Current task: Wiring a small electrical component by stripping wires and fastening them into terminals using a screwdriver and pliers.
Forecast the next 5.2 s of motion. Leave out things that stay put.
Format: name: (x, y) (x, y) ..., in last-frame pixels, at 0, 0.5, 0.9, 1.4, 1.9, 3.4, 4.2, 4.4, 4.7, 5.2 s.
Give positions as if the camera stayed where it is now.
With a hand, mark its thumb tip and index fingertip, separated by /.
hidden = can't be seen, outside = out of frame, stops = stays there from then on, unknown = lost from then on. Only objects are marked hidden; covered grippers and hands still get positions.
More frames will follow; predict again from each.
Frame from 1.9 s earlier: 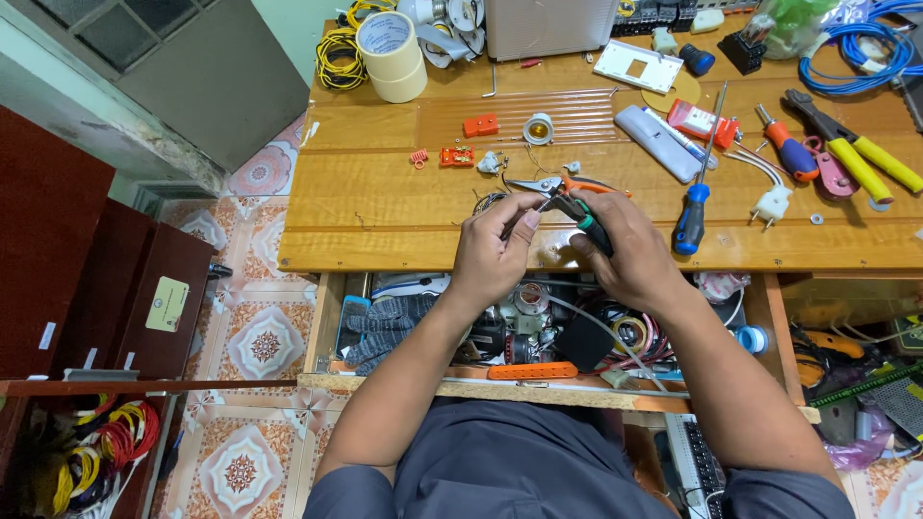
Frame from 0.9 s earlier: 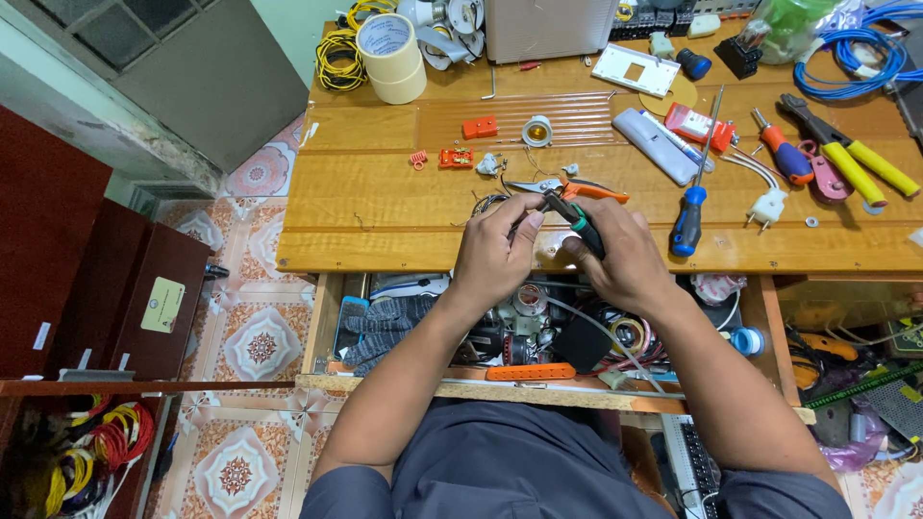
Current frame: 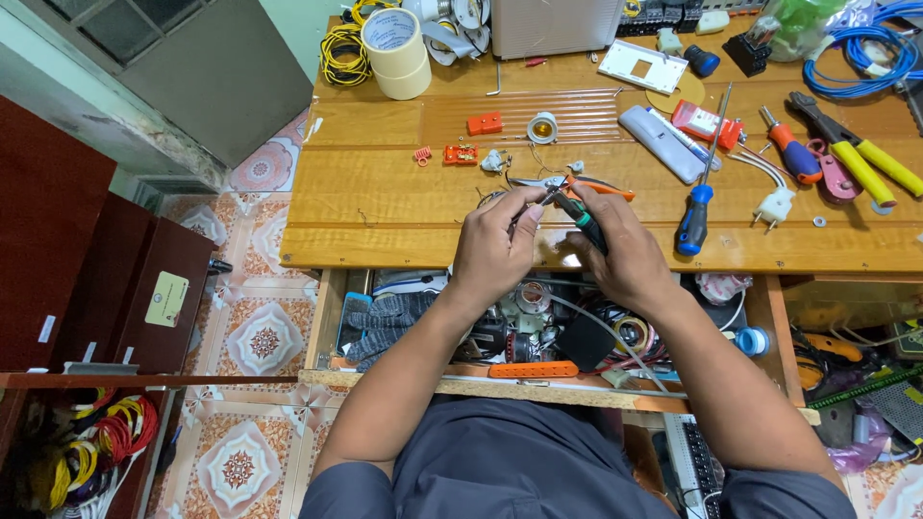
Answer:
green and black pliers: (583, 221) (581, 220) (578, 222) (576, 240) (566, 259) (549, 270) (562, 243) (556, 252) (549, 265) (558, 271)
coiled black wire: (499, 205) (501, 205) (500, 205) (517, 228) (518, 224) (520, 218) (523, 221) (506, 214) (503, 213) (505, 222)
left hand: (534, 201)/(547, 193) (534, 203)/(549, 198) (534, 205)/(546, 196) (534, 214)/(544, 213) (532, 231)/(540, 228) (528, 241)/(537, 230) (533, 226)/(526, 199) (557, 250)/(537, 189) (566, 281)/(560, 242) (558, 271)/(547, 256)
right hand: (570, 238)/(574, 185) (564, 239)/(569, 190) (561, 242)/(567, 195) (568, 259)/(555, 242) (565, 271)/(552, 291) (558, 279)/(527, 301) (556, 252)/(543, 255) (549, 262)/(539, 258) (555, 275)/(539, 291) (548, 290)/(538, 279)

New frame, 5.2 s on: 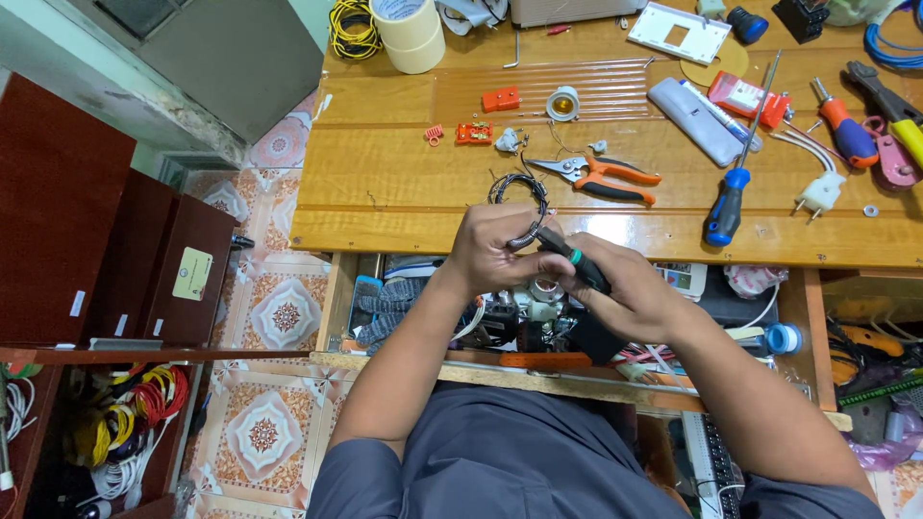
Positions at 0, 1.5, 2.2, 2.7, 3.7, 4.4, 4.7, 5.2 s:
green and black pliers: (574, 258) (572, 266) (588, 216) (681, 142) (558, 228) (565, 234) (559, 216) (547, 218)
left hand: (574, 260)/(563, 243) (541, 258)/(532, 249) (521, 209)/(525, 202) (510, 208)/(515, 199) (507, 223)/(523, 209) (515, 223)/(524, 216) (507, 202)/(519, 202) (493, 192)/(508, 193)
right hand: (563, 278)/(552, 267) (559, 288)/(542, 277) (573, 245)/(572, 227) (662, 168)/(681, 141) (548, 252)/(535, 199) (558, 263)/(546, 212) (557, 239)/(559, 193) (550, 242)/(547, 192)

